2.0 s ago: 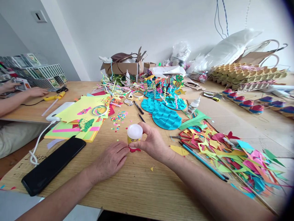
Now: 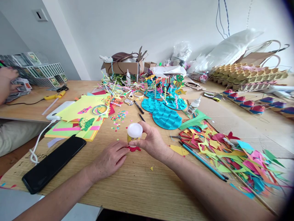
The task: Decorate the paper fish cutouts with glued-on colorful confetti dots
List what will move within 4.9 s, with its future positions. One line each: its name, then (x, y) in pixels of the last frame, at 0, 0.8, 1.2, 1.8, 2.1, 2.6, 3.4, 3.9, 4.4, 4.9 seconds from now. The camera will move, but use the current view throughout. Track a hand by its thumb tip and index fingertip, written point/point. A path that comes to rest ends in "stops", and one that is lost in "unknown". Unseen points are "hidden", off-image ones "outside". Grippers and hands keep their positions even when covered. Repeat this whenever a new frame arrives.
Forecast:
right hand: (127, 143)/(133, 135) (127, 143)/(133, 135) (127, 146)/(132, 134) (127, 145)/(133, 134) (127, 144)/(133, 134) (128, 139)/(133, 128) (128, 141)/(134, 132) (128, 145)/(134, 134) (130, 144)/(135, 133) (129, 142)/(135, 132)

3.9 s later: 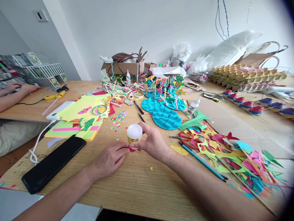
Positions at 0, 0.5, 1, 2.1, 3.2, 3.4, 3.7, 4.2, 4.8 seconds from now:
right hand: (128, 145)/(134, 135) (130, 144)/(134, 133) (129, 142)/(135, 132) (126, 141)/(132, 133) (129, 143)/(135, 132) (129, 141)/(136, 131) (127, 139)/(132, 129) (128, 139)/(135, 131) (128, 138)/(135, 130)

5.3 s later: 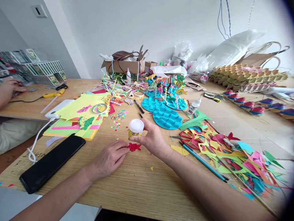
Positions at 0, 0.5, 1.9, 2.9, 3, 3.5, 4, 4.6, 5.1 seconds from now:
white glue bottle with yellow label: (136, 130) (135, 131) (138, 130) (138, 131) (137, 131) (134, 132) (136, 133) (154, 119) (155, 118)
left hand: (125, 153)/(132, 151) (125, 153)/(132, 151) (125, 153)/(132, 151) (125, 153)/(132, 151) (125, 153)/(132, 151) (125, 153)/(132, 151) (125, 153)/(132, 151) (123, 151)/(131, 150) (155, 134)/(153, 113)
right hand: (128, 138)/(135, 129) (128, 138)/(133, 129) (131, 139)/(137, 130) (131, 139)/(137, 129) (130, 139)/(137, 130) (128, 139)/(132, 129) (129, 142)/(134, 131) (156, 114)/(155, 113) (162, 111)/(160, 113)

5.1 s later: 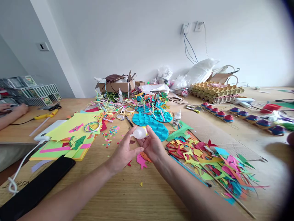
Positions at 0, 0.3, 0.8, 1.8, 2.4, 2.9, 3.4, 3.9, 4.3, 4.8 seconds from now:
left hand: (141, 148)/(138, 129) (146, 135)/(144, 127) (150, 132)/(146, 128) (134, 134)/(135, 125) (107, 137)/(109, 139) (109, 139)/(112, 141) (110, 139)/(110, 142) (109, 137)/(107, 137) (115, 143)/(113, 141) (115, 146)/(115, 144)
right hand: (146, 126)/(145, 128) (150, 131)/(144, 137) (152, 147)/(153, 145) (153, 147)/(152, 150) (147, 174)/(145, 178) (146, 187)/(142, 190) (145, 182)/(143, 186) (146, 177)/(144, 183) (129, 151)/(126, 153) (120, 146)/(118, 149)

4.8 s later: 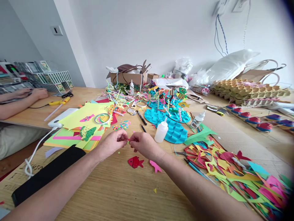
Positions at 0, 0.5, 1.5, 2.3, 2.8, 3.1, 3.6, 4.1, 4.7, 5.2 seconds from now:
pale yellow-green confetti dot: (128, 140) (128, 144) hidden hidden hidden hidden hidden hidden hidden (134, 158)
left hand: (128, 144)/(127, 141) (127, 143)/(127, 142) (122, 144)/(127, 145) (128, 159)/(132, 163) (127, 158)/(133, 163) (127, 158)/(132, 163) (127, 159)/(133, 163) (127, 158)/(133, 164) (127, 159)/(133, 163) (118, 150)/(125, 152)
right hand: (132, 143)/(130, 146) (133, 145)/(130, 147) (138, 158)/(136, 161) (138, 158)/(136, 161) (137, 159)/(137, 162) (138, 159)/(137, 161) (137, 158)/(136, 159) (139, 157)/(135, 162) (138, 158)/(134, 162) (145, 169)/(144, 178)

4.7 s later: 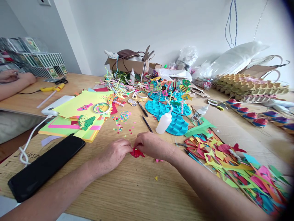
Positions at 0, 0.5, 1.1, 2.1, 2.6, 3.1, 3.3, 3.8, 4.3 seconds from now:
left hand: (129, 149)/(134, 153) (120, 140)/(126, 142) (114, 123)/(116, 126) (118, 125)/(119, 127) (118, 122)/(117, 122) (116, 124)/(115, 122) (116, 125)/(115, 122) (119, 127)/(121, 123) (115, 128)/(118, 131)
right hand: (139, 148)/(135, 151) (147, 159)/(147, 167) (155, 172)/(154, 182) (153, 170)/(154, 179) (153, 169)/(154, 177) (154, 167)/(152, 175) (149, 157)/(144, 162) (125, 128)/(122, 131) (131, 124)/(128, 126)

